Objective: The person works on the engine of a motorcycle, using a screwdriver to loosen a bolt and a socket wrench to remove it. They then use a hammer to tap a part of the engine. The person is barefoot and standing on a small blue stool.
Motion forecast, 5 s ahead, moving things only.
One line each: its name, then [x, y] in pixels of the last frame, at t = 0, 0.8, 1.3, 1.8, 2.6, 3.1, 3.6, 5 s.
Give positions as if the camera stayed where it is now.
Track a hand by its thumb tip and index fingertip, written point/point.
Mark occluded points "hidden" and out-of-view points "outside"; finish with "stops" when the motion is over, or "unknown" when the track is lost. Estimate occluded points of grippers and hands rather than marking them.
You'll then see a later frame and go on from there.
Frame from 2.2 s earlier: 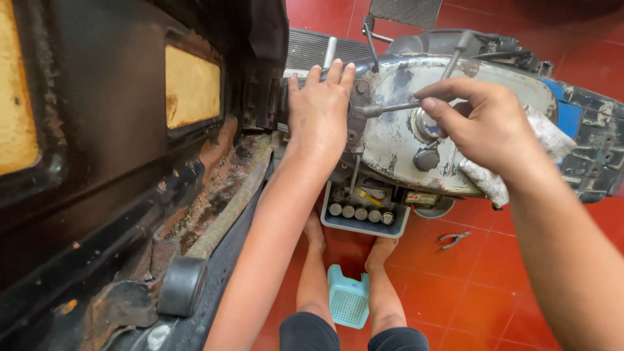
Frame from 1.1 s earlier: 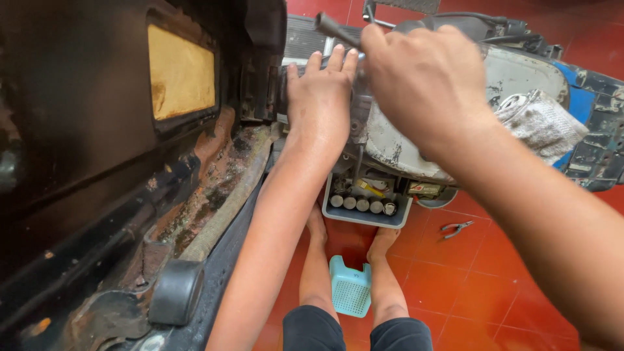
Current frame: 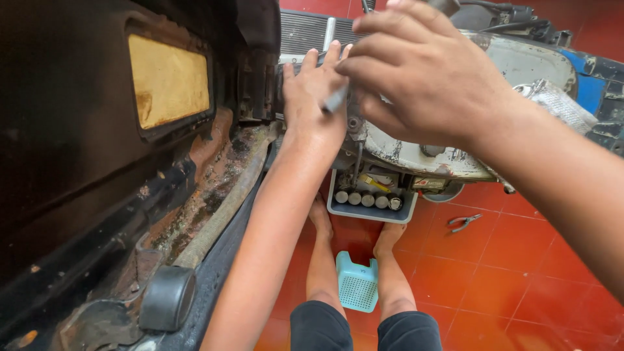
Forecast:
Y-shaped metal socket wrench: [380, 57] [377, 59] [391, 58] [386, 59] [383, 54] [386, 64] [394, 62] hidden
left hand: [348, 94]/[351, 51] [344, 97]/[352, 42] [331, 85]/[347, 49] [328, 106]/[350, 43] [323, 106]/[350, 44] [329, 102]/[356, 65] [303, 78]/[319, 48] [322, 97]/[352, 43]
right hand: [360, 92]/[341, 69] [343, 77]/[359, 84] [399, 65]/[374, 27] [386, 59]/[369, 60] [406, 65]/[387, 78] [375, 85]/[366, 67] [365, 88]/[371, 91] unknown

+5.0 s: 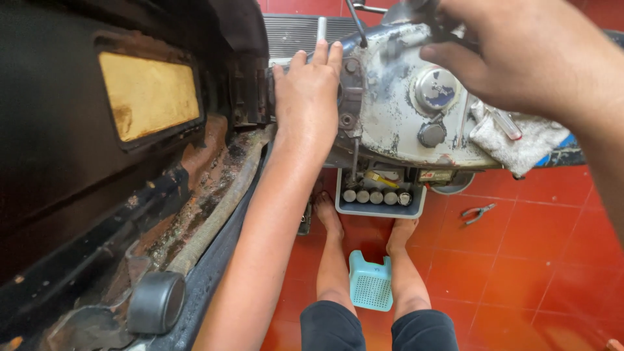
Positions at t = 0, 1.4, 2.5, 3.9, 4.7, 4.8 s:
left hand: [309, 97]/[335, 40] [325, 87]/[338, 37] [327, 93]/[336, 45] [316, 105]/[336, 39] [291, 73]/[310, 45] [315, 94]/[334, 40]

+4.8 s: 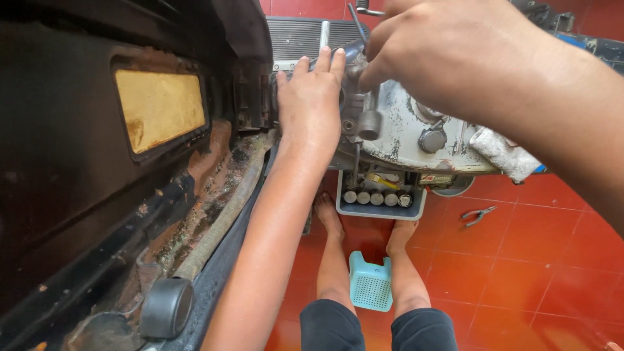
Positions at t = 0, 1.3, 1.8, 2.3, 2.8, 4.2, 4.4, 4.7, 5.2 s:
Y-shaped metal socket wrench: [378, 59] [373, 41] [364, 50] [382, 52] [386, 60] [380, 48] [382, 50] [387, 49] [369, 54]
left hand: [319, 103]/[338, 50] [324, 101]/[342, 51] [339, 86]/[345, 48] [335, 105]/[343, 48] [331, 102]/[344, 45] [318, 105]/[343, 44] [317, 104]/[343, 43] [332, 74]/[340, 44] [324, 102]/[344, 41]
right hand: [432, 80]/[378, 93] [413, 11]/[381, 22] [323, 62]/[370, 31] [386, 86]/[397, 107] [357, 68]/[418, 90] [396, 68]/[364, 62] [377, 50]/[407, 5] [422, 54]/[388, 62] [351, 87]/[405, 5]

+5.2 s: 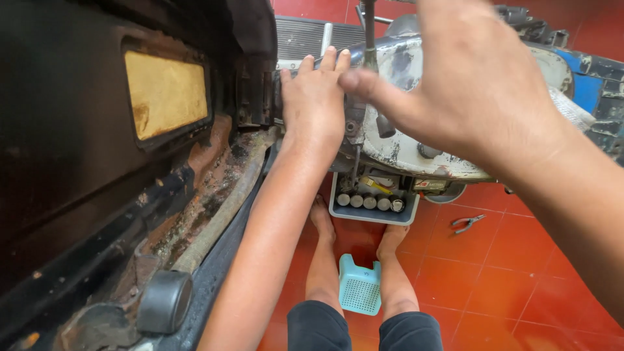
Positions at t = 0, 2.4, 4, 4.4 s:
left hand: [323, 105]/[345, 46] [326, 94]/[343, 49] [323, 104]/[346, 49] [327, 136]/[343, 47]
right hand: [352, 91]/[407, 15] [435, 81]/[409, 85] [340, 62]/[405, 61] [386, 77]/[388, 88]

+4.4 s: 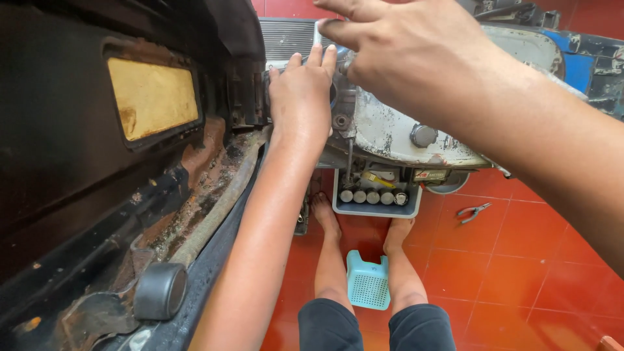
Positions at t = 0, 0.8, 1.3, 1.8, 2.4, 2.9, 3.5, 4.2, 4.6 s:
Y-shaped metal socket wrench: [359, 54] [363, 59] [364, 67] [400, 73] [438, 79] [424, 85] [432, 92] [460, 152] [446, 189]
small metal bolt: hidden hidden hidden hidden hidden [363, 124] [387, 135] [453, 119] [417, 170]
left hand: [320, 132]/[331, 43] [313, 97]/[331, 45] [311, 106]/[332, 44] [311, 113]/[333, 44] [306, 105]/[332, 44] [309, 103]/[332, 46] [307, 105]/[332, 45] [320, 129]/[333, 43] [314, 122]/[335, 44]
right hand: [369, 69]/[372, 79] [372, 40]/[351, 64] [394, 77]/[367, 95] unknown

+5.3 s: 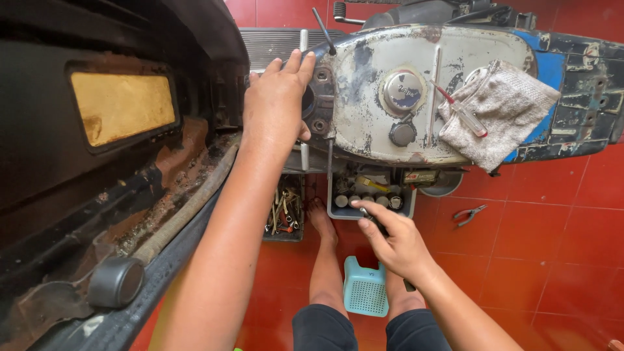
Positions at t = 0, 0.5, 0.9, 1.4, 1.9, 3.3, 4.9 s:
Y-shaped metal socket wrench: [388, 239] [395, 245] [394, 247] [393, 224] [376, 161] [398, 141] [376, 104]
left hand: [288, 131]/[309, 52] [289, 137]/[309, 53] [289, 135]/[309, 54] [285, 136]/[309, 55] [288, 135]/[311, 54] [285, 133]/[312, 59] [296, 144]/[312, 58]
right hand: [363, 222]/[355, 202] [369, 229]/[361, 211] [368, 232]/[360, 215] [366, 213]/[357, 193] [343, 145]/[344, 107] [361, 125]/[363, 128] [331, 120]/[323, 71]

